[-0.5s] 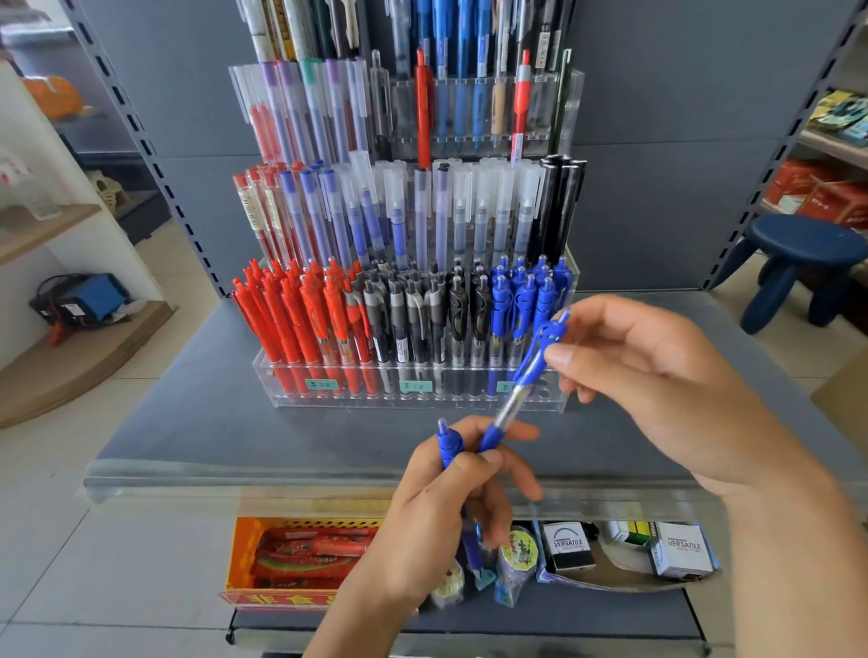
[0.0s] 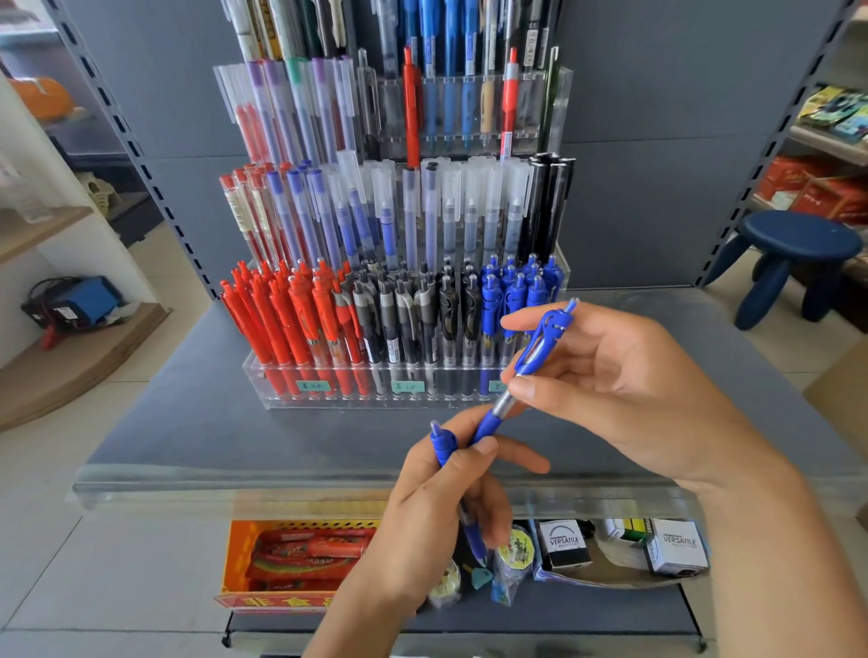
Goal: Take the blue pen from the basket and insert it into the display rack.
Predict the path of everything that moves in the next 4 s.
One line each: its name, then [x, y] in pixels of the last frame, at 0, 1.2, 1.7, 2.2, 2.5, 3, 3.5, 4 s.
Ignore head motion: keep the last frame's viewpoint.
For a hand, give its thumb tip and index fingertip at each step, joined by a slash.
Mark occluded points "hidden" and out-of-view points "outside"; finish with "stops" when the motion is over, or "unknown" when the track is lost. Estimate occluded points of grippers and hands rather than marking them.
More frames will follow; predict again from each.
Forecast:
blue retractable pen: [521, 373] [616, 284] [613, 282] [613, 282] [599, 286] [564, 293] [554, 301] [555, 308]
left hand: [489, 441]/[532, 407] [483, 432]/[523, 419] [479, 432]/[519, 420] [479, 434]/[519, 430] stops
right hand: [515, 383]/[504, 325] [628, 278]/[627, 254] [626, 275]/[628, 253] [627, 274]/[629, 250] [610, 278]/[616, 253] [571, 285]/[571, 260] [562, 295]/[558, 265] [561, 305]/[575, 249]

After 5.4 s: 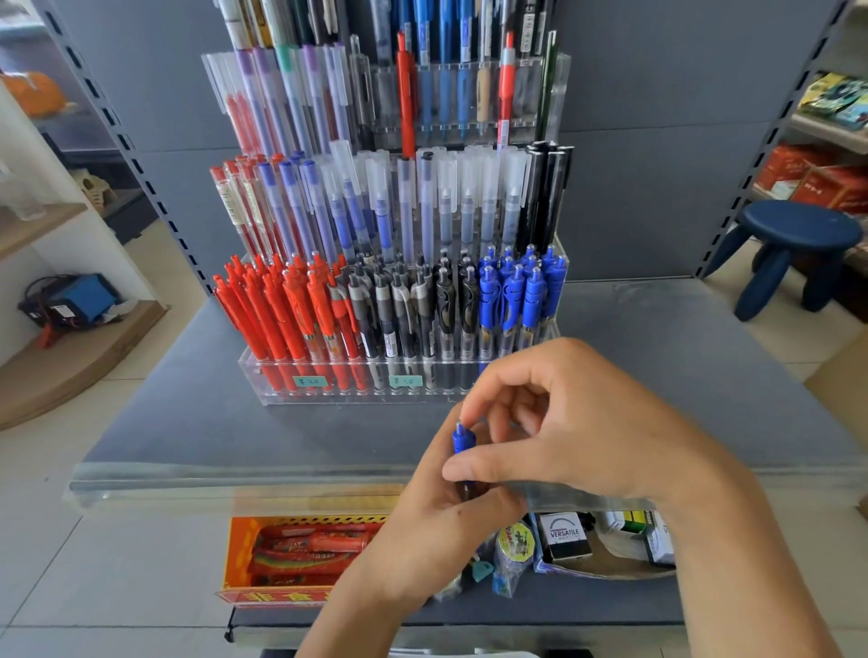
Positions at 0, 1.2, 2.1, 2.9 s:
blue retractable pen: [469, 493] [532, 318] [583, 291] [550, 328]
left hand: [512, 499]/[523, 453] [472, 415]/[487, 407] [469, 418]/[495, 428] [469, 421]/[498, 430]
right hand: [445, 473]/[463, 438] [538, 310]/[574, 201] [591, 290]/[618, 200] [564, 320]/[555, 248]

